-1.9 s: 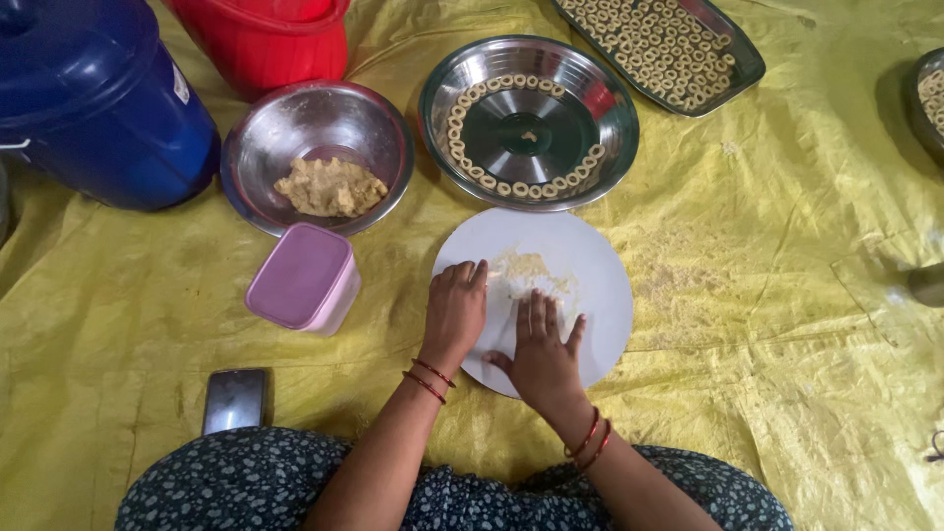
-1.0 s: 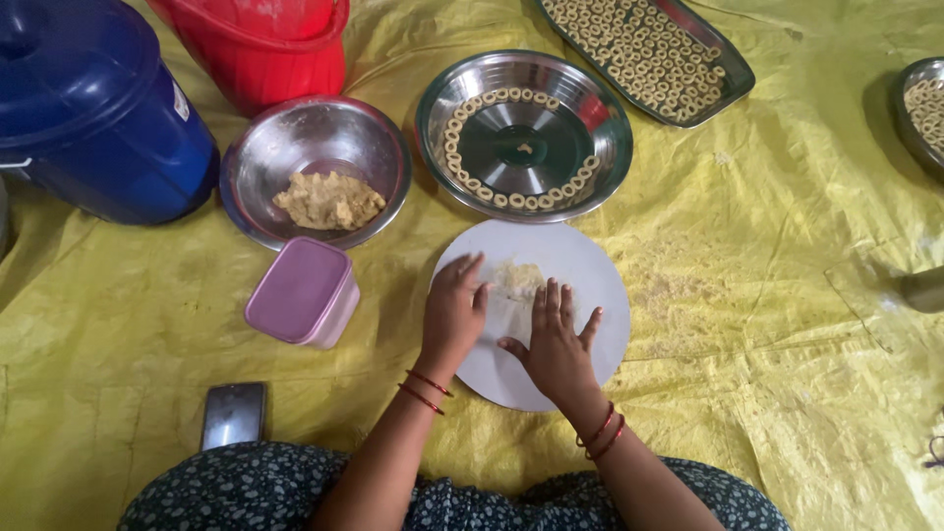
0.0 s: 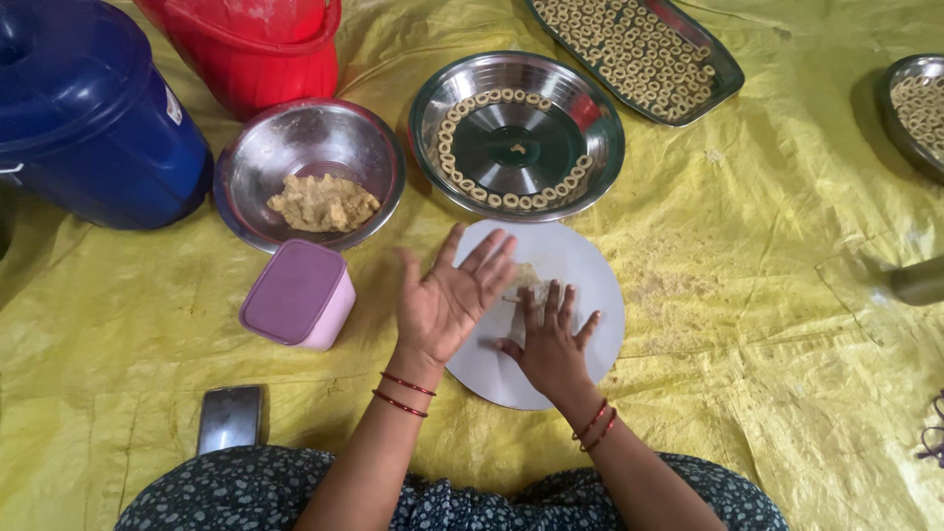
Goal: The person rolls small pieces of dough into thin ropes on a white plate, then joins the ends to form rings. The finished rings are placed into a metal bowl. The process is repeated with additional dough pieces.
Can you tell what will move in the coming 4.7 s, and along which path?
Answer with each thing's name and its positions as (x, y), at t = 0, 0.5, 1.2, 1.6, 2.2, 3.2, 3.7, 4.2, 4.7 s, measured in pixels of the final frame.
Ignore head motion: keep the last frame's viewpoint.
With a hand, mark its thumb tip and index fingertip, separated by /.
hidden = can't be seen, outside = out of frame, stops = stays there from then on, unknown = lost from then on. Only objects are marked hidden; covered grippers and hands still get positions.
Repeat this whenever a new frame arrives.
left hand: (399, 243)/(461, 224) (452, 269)/(471, 260) (455, 268)/(463, 259) (456, 272)/(463, 260) (455, 271)/(463, 264) (455, 272)/(463, 261) (455, 274)/(463, 261) (450, 262)/(459, 268) (451, 269)/(464, 268)
right hand: (497, 343)/(532, 289) (489, 336)/(527, 278) (527, 329)/(558, 287) (482, 362)/(526, 305) (481, 346)/(525, 292) (492, 349)/(532, 296) (505, 331)/(540, 282) (506, 336)/(545, 284) (519, 340)/(562, 288)

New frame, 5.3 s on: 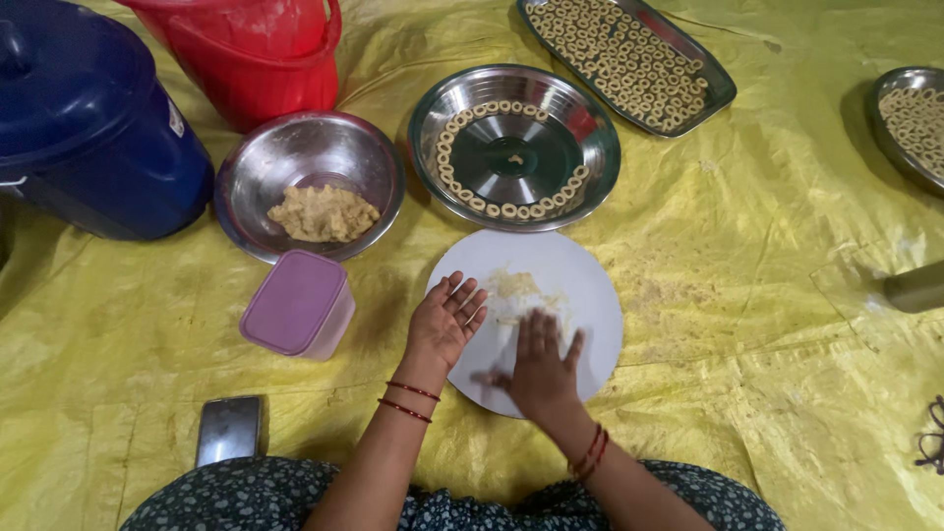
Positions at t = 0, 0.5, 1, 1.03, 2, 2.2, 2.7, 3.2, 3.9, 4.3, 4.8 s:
right hand: (480, 374)/(529, 315) (482, 377)/(522, 316) (480, 379)/(512, 318) (480, 375)/(512, 314) (482, 379)/(524, 322) (488, 362)/(531, 309) (500, 368)/(542, 314) (512, 372)/(551, 320) (517, 353)/(560, 303) (507, 355)/(548, 302) (480, 358)/(517, 299)

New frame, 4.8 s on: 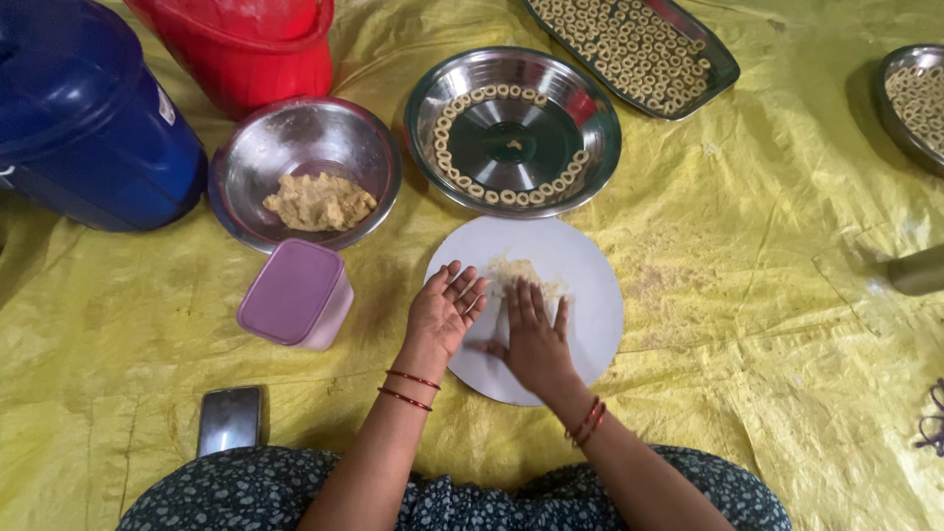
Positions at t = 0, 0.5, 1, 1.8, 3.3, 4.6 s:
left hand: (444, 269)/(456, 268) (420, 259)/(430, 265) (449, 265)/(453, 266) stops
right hand: (479, 348)/(514, 288) (475, 362)/(516, 300) (471, 375)/(512, 310) (486, 339)/(520, 283) (515, 345)/(555, 292) (472, 375)/(508, 311)

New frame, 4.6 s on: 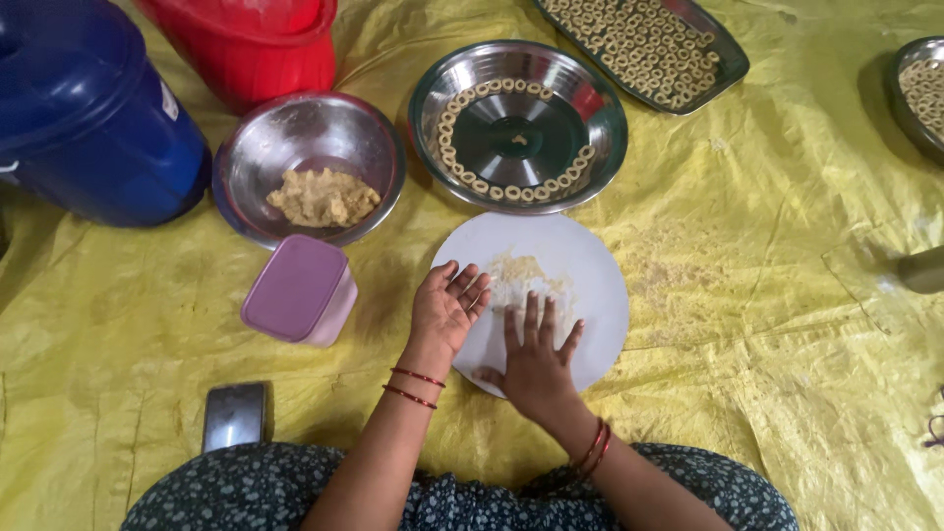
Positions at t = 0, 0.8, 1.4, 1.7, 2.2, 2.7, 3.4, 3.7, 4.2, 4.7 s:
thin dough rope: (521, 307) (528, 297) (527, 298) (526, 298) (526, 293) (529, 289) (527, 285) (528, 291) stops
right hand: (476, 370)/(513, 306) (483, 340)/(523, 282) (484, 360)/(523, 300) (494, 338)/(525, 278) (515, 349)/(559, 296) (526, 336)/(571, 291) (537, 331)/(562, 280) (533, 343)/(561, 292) (515, 337)/(537, 283) (497, 338)/(522, 285)

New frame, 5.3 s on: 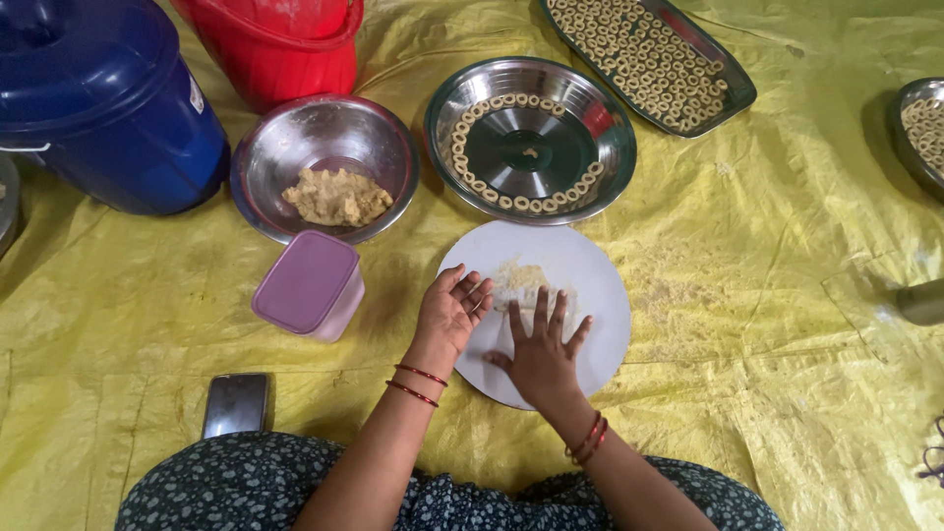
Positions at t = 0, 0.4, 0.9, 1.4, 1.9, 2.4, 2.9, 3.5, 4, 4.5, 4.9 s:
right hand: (485, 355)/(513, 302) (476, 357)/(508, 301) (488, 352)/(523, 295) (490, 359)/(529, 302) (507, 358)/(540, 304) (506, 367)/(543, 312) (517, 358)/(554, 306) (525, 349)/(567, 303) (526, 362)/(561, 319) (521, 370)/(562, 319) (527, 353)/(570, 307)

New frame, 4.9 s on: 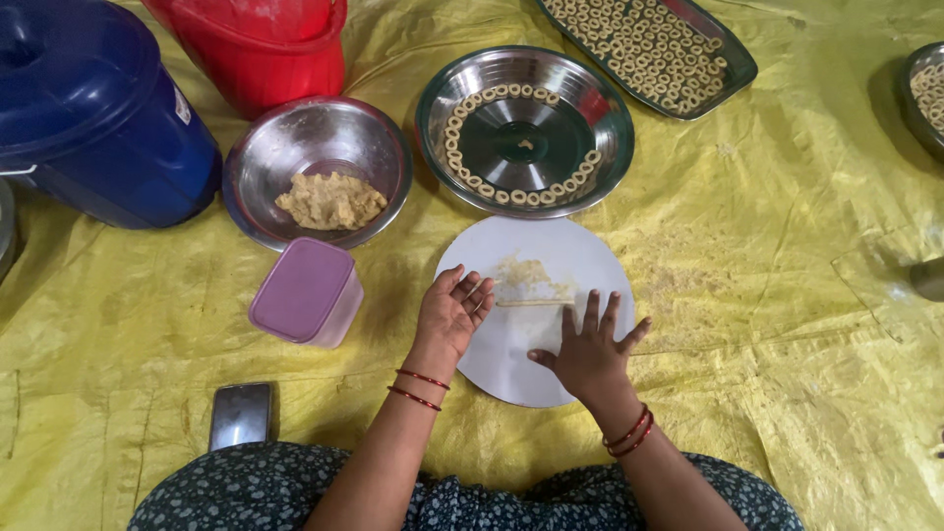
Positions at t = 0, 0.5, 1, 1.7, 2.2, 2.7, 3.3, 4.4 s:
right hand: (530, 351)/(572, 302) (542, 353)/(585, 309) (539, 343)/(574, 298) (524, 340)/(562, 287) (499, 337)/(534, 283) (496, 339)/(527, 285) (487, 360)/(516, 302) (486, 354)/(521, 294)

